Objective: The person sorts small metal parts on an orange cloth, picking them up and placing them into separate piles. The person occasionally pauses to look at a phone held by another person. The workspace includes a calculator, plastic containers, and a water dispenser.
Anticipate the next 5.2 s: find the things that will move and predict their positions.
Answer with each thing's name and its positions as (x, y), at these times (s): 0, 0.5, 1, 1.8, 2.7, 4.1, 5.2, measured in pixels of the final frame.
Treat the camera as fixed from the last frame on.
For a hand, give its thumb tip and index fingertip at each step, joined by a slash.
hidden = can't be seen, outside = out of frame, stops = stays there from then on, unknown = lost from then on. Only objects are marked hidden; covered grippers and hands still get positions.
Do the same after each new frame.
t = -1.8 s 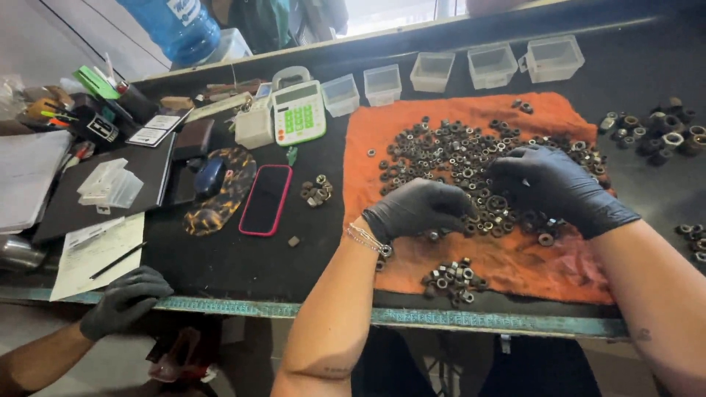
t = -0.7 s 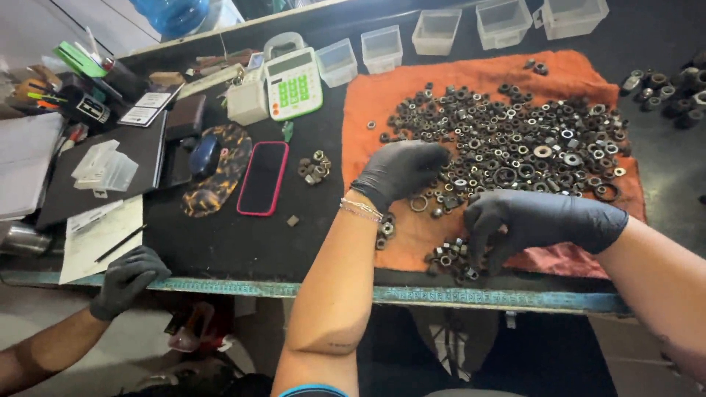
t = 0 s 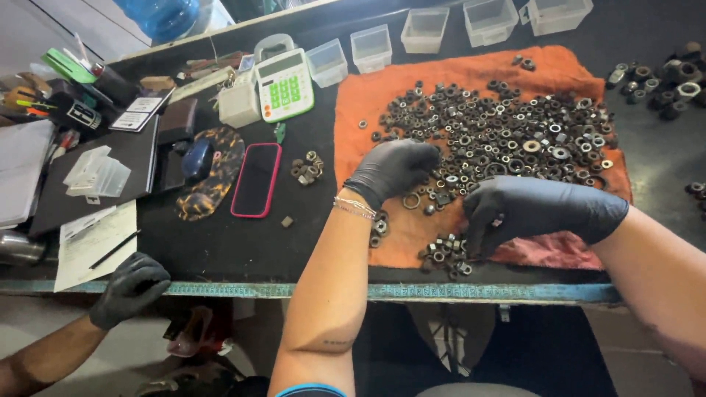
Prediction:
left hand: (424, 174)/(435, 163) (423, 173)/(434, 163) (429, 172)/(434, 162) (433, 184)/(443, 153) (444, 168)/(447, 157) (441, 170)/(445, 164) (451, 168)/(456, 155)
right hand: (478, 258)/(470, 258) (498, 235)/(475, 234) (491, 238)/(499, 224) outside (580, 156)/(568, 148) (588, 174)/(567, 164) (571, 157)/(566, 157)

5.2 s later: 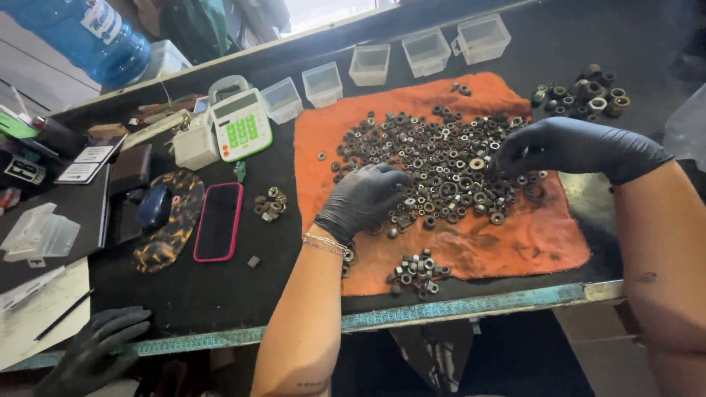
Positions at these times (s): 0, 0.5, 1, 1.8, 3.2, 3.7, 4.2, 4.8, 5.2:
silver hex nut: (498, 218) (498, 218) (498, 218) (498, 218) (498, 218) (498, 218) (495, 218) (457, 255) (443, 259)
left hand: (405, 193)/(409, 180) (445, 196)/(446, 169) (438, 192)/(433, 177) (431, 186)/(426, 178) (425, 296)/(439, 285) (389, 279)/(397, 260) (385, 275)/(398, 254) (386, 258)/(397, 250) (396, 250)/(415, 239)
right hand: (510, 173)/(507, 173) (447, 180)/(442, 174) (492, 171)/(468, 158) (513, 189)/(529, 172) (525, 185)/(532, 182) unknown

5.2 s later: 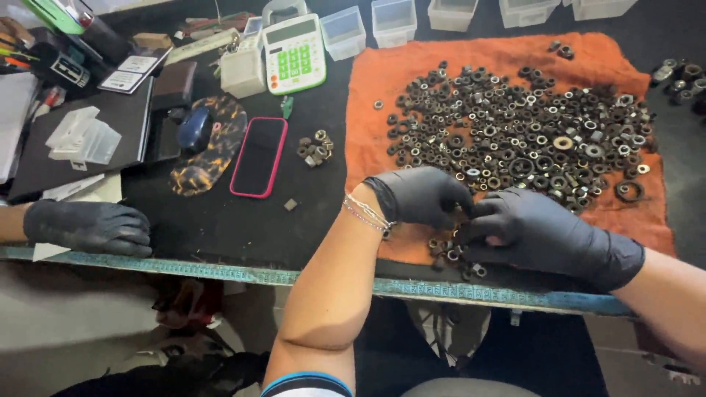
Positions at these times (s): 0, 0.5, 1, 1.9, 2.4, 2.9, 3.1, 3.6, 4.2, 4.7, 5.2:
silver hex nut: (504, 244) (483, 244) stops
left hand: (445, 223)/(468, 216) (440, 229)/(459, 225) (421, 255)/(441, 234) (451, 163)/(451, 162) (476, 177)/(477, 172) (472, 184)/(486, 142) (466, 177)/(459, 152) (475, 151)/(462, 138) (467, 137)/(475, 130) (467, 147)/(469, 133) (438, 121)/(439, 104)
right hand: (466, 255)/(462, 245) (498, 255)/(482, 230) (478, 270)/(460, 243) (502, 205)/(486, 188) (524, 171)/(516, 157) (543, 162)/(535, 131) (546, 167)/(532, 148) (517, 148)/(501, 128) (497, 144)/(495, 133) (507, 145)/(499, 142) (514, 176)/(503, 154)

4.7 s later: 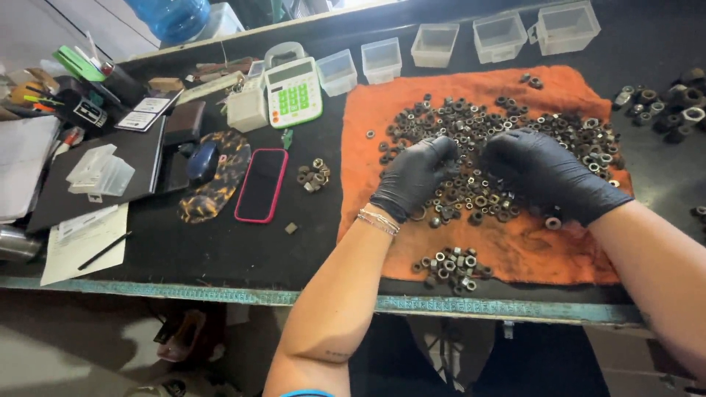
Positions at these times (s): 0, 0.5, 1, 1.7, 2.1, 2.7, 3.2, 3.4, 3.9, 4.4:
large dark nut: hidden hidden hidden hidden (455, 146) (465, 144) (637, 149) (697, 151) (670, 150) (670, 150)
left hand: (451, 170)/(452, 157) (424, 148)/(423, 132) (365, 120)/(358, 104) (386, 122)/(380, 100) (450, 158)/(454, 132) (469, 164)/(471, 121) (439, 209)/(450, 185) (438, 200)/(448, 186) (444, 184)/(444, 175) (446, 184)/(446, 171)
right hand: (487, 167)/(480, 164) (497, 196)/(486, 176) (424, 234)/(413, 222) (421, 210)/(404, 206) (464, 168)/(463, 140) (460, 167)/(465, 153) (661, 151)/(668, 142) (666, 151)/(669, 145) (540, 186)/(545, 141) (471, 200)/(458, 157)

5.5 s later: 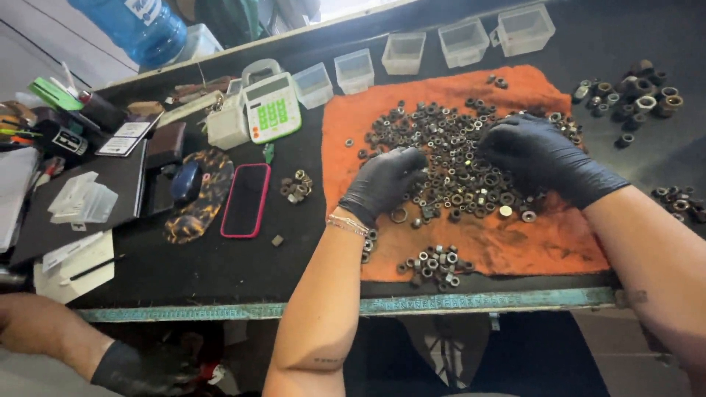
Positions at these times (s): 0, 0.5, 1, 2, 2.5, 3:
shiny hex nut: hidden hidden hidden hidden (485, 152) (458, 157)
left hand: (424, 175)/(425, 166) (440, 185)/(443, 170) (437, 192)/(440, 178) (413, 181)/(415, 176) (416, 183)/(422, 180) (458, 177)/(457, 158)
right hand: (484, 157)/(483, 144) (478, 161)/(476, 155) (477, 159)/(473, 152) (487, 157)/(477, 155) (488, 155)/(484, 150) (463, 168)/(459, 164)

